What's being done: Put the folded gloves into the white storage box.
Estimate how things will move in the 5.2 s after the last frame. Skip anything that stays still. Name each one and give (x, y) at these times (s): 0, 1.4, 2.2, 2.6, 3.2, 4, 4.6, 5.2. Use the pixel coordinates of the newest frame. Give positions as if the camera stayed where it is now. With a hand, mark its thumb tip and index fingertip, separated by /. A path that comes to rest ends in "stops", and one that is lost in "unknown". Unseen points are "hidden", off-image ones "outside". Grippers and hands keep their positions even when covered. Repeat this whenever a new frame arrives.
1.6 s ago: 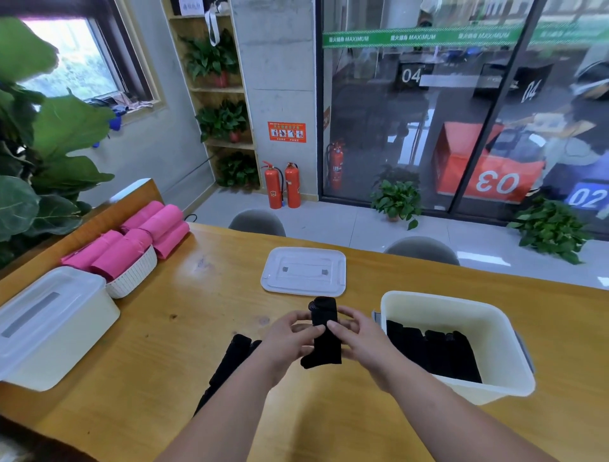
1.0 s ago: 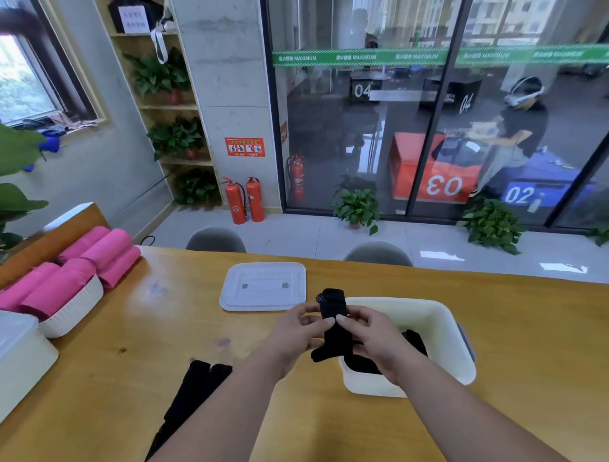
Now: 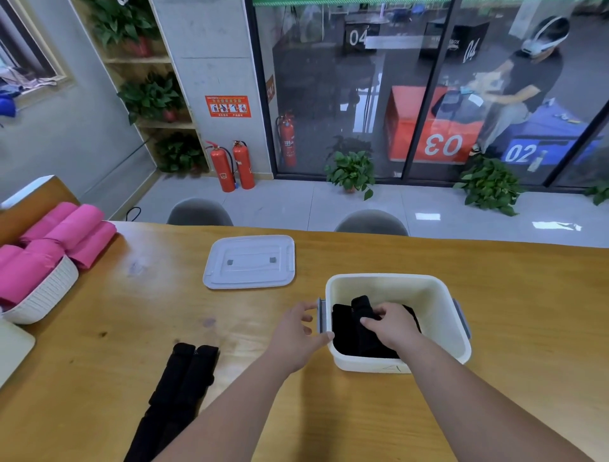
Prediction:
folded black gloves: (177, 425) (177, 425) (177, 425) (193, 431) (242, 437) (263, 382) (288, 321) (385, 312)
left hand: (334, 331)/(318, 302) (284, 343)/(265, 319) (191, 431)/(170, 406) (199, 445)/(187, 414) (240, 441)/(227, 427) (262, 379)/(257, 370) (291, 321)/(285, 305) (337, 309)/(327, 294)
right hand: (362, 320)/(366, 317) (296, 307)/(303, 292) (224, 404)/(229, 373) (230, 423)/(237, 395) (260, 433)/(266, 406) (266, 370)/(279, 353) (294, 313)/(289, 306) (389, 294)/(387, 289)

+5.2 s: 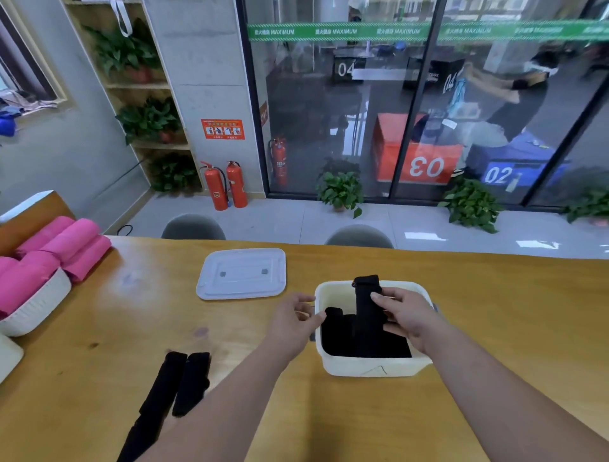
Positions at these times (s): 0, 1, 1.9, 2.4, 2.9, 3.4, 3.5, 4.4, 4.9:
folded black gloves: (369, 313) (353, 333) hidden hidden hidden hidden hidden hidden hidden
folded black gloves: (192, 383) (192, 383) (192, 383) (192, 383) (206, 374) (234, 386) (235, 388) (269, 329) (338, 314)
left hand: (325, 311)/(316, 298) (319, 332)/(305, 310) (260, 347)/(244, 328) (197, 384)/(177, 365) (207, 385)/(198, 370) (232, 387)/(221, 377) (235, 389)/(223, 379) (267, 334)/(267, 318) (323, 315)/(316, 307)
right hand: (373, 297)/(371, 293) (353, 330)/(361, 328) (274, 307)/(284, 291) (221, 366)/(232, 339) (224, 377)/(233, 353) (248, 384)/(256, 364) (251, 382)/(259, 363) (271, 320)/(272, 316) (345, 307)/(341, 302)

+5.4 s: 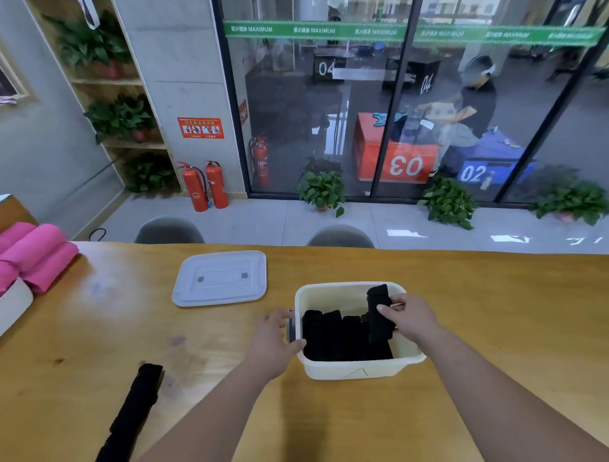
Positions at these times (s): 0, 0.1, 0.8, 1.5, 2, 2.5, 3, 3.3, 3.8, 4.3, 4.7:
folded black gloves: (380, 313) (378, 317) (355, 333) (355, 335) hidden hidden hidden hidden hidden hidden hidden
folded black gloves: (117, 448) (117, 448) (117, 448) (117, 448) (117, 448) (117, 448) outside outside outside (176, 407) (233, 348)
left hand: (304, 339)/(293, 313) (304, 339)/(293, 314) (303, 338)/(289, 317) (303, 339)/(289, 317) (263, 345)/(248, 326) (183, 396)/(163, 377) outside/(91, 449) outside outside (177, 410)/(164, 395) (229, 357)/(221, 336)
right hand: (380, 308)/(384, 305) (376, 311)/(381, 311) (359, 328)/(361, 326) (358, 330)/(372, 334) (284, 307)/(292, 296) (199, 359)/(209, 341) (147, 432)/(156, 403) (155, 444)/(165, 414) (176, 441)/(187, 416) (196, 401)/(204, 380) (241, 338)/(250, 329)

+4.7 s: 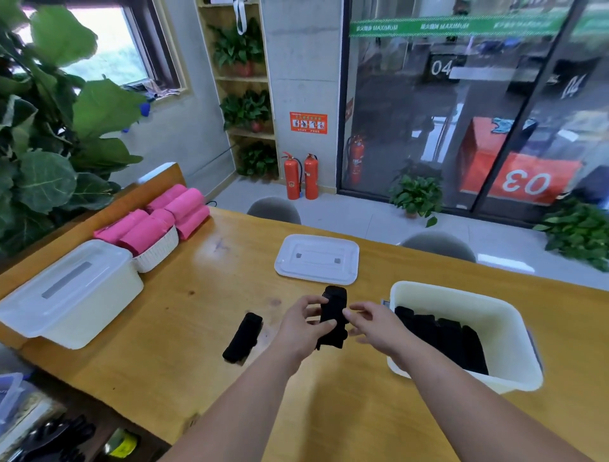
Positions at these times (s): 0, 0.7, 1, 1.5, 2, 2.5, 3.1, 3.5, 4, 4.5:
folded black gloves: (333, 317) (437, 315) (488, 331) (469, 345) (467, 352) hidden hidden hidden hidden hidden
folded black gloves: (244, 338) (244, 338) (244, 338) (244, 338) (244, 338) (244, 338) (244, 338) (249, 332) (251, 337) (263, 348)
left hand: (333, 322)/(327, 303) (428, 317)/(425, 292) (425, 322)/(421, 296) (410, 321)/(407, 297) (403, 319)/(399, 296) (384, 312)/(376, 293) (300, 324)/(290, 308) (261, 336)/(249, 321) (243, 337)/(234, 324) (255, 346)/(249, 336)
right hand: (345, 309)/(349, 305) (450, 313)/(449, 304) (496, 325)/(507, 314) (481, 340)/(491, 331) (476, 350)/(476, 341) (430, 304)/(437, 284) (323, 310)/(332, 288) (291, 329)/(300, 306) (276, 339)/(285, 318) (283, 344)/(291, 328)

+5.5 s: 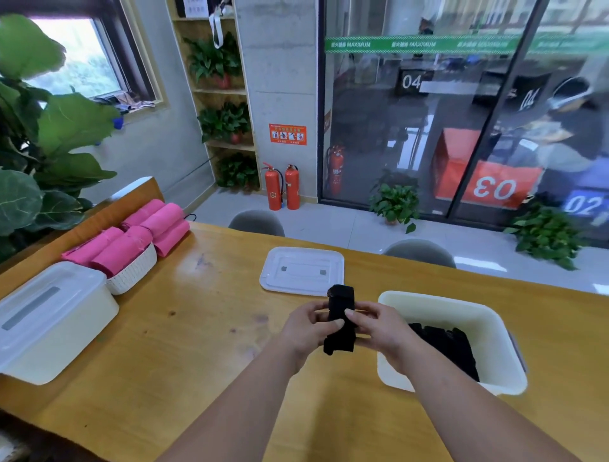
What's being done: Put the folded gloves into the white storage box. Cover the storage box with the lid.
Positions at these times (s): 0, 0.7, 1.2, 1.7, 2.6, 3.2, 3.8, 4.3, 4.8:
folded black gloves: (340, 319) (441, 317) (416, 339) (394, 334) (396, 337) (402, 338) hidden hidden hidden
left hand: (341, 325)/(335, 308) (386, 319)/(375, 300) (380, 336)/(365, 308) (379, 337)/(366, 310) (380, 336)/(364, 312) (371, 325)/(353, 307) (324, 304)/(308, 293) (291, 280)/(280, 270) (281, 274)/(266, 266)
right hand: (347, 314)/(347, 308) (450, 309)/(450, 305) (417, 332)/(420, 330) (397, 331)/(398, 326) (392, 345)/(393, 322) (398, 320)/(401, 307) (356, 285)/(358, 278) (336, 268)/(344, 265) (332, 272)/(339, 270)

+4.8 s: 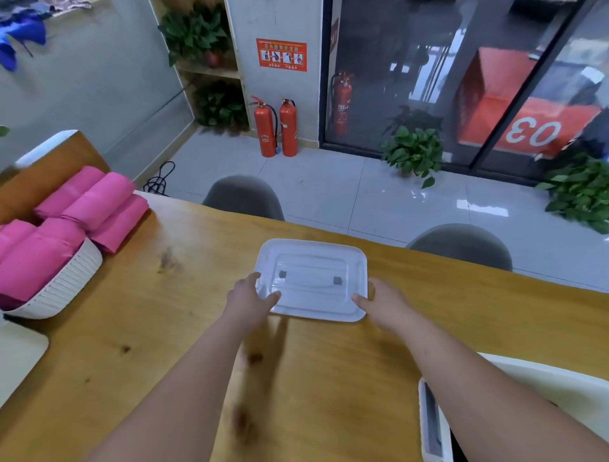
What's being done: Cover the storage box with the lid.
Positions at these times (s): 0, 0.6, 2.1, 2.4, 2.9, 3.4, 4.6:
translucent white box lid: (310, 279) (311, 281) (493, 322) (553, 372) (563, 434) (548, 443) (518, 416)
left hand: (279, 291)/(257, 273) (277, 287)/(254, 269) (358, 321)/(366, 315) (430, 378)/(433, 371) outside/(505, 434) outside/(455, 412) (433, 426)/(428, 392)
right hand: (355, 293)/(364, 284) (347, 289)/(367, 272) outside outside outside outside outside

